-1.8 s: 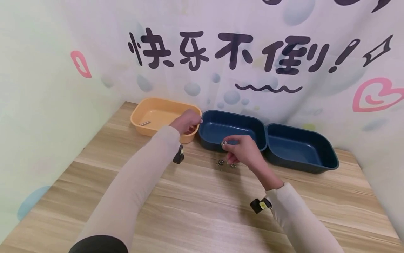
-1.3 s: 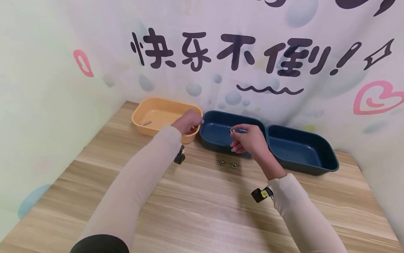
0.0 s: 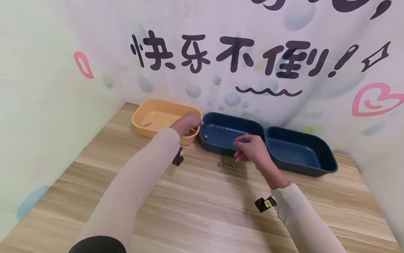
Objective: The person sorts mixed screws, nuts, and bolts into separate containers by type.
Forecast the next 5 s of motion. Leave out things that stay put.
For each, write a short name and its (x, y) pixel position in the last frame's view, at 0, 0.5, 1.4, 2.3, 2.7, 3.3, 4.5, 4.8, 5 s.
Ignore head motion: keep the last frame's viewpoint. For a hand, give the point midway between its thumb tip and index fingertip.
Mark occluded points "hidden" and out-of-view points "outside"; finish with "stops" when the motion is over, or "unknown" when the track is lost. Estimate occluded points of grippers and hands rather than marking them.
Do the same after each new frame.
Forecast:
silver hex nut: (220, 164) (220, 164) (220, 164) (220, 164) (220, 164) (219, 158) (225, 143) stops
right hand: (233, 141) (229, 151) (219, 163) (218, 164) (218, 164) (216, 158) (234, 134) stops

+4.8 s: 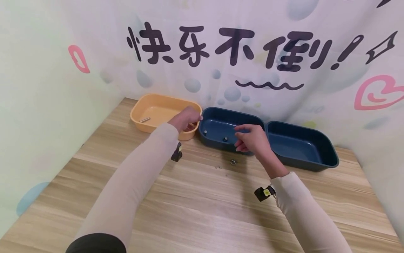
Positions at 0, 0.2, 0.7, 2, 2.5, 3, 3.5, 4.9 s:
silver hex nut: (233, 162) (233, 162) (233, 162) (233, 162) (232, 162) (232, 161) (232, 161) (225, 150)
right hand: (233, 131) (232, 132) (231, 133) (232, 157) (232, 162) (231, 163) (231, 162) (224, 151)

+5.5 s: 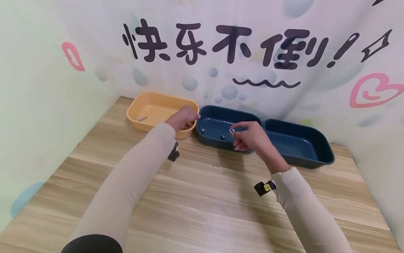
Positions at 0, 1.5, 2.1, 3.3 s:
left hand: (197, 117) (197, 117) (197, 118) (232, 166)
right hand: (230, 131) (236, 129) (241, 121) (318, 124)

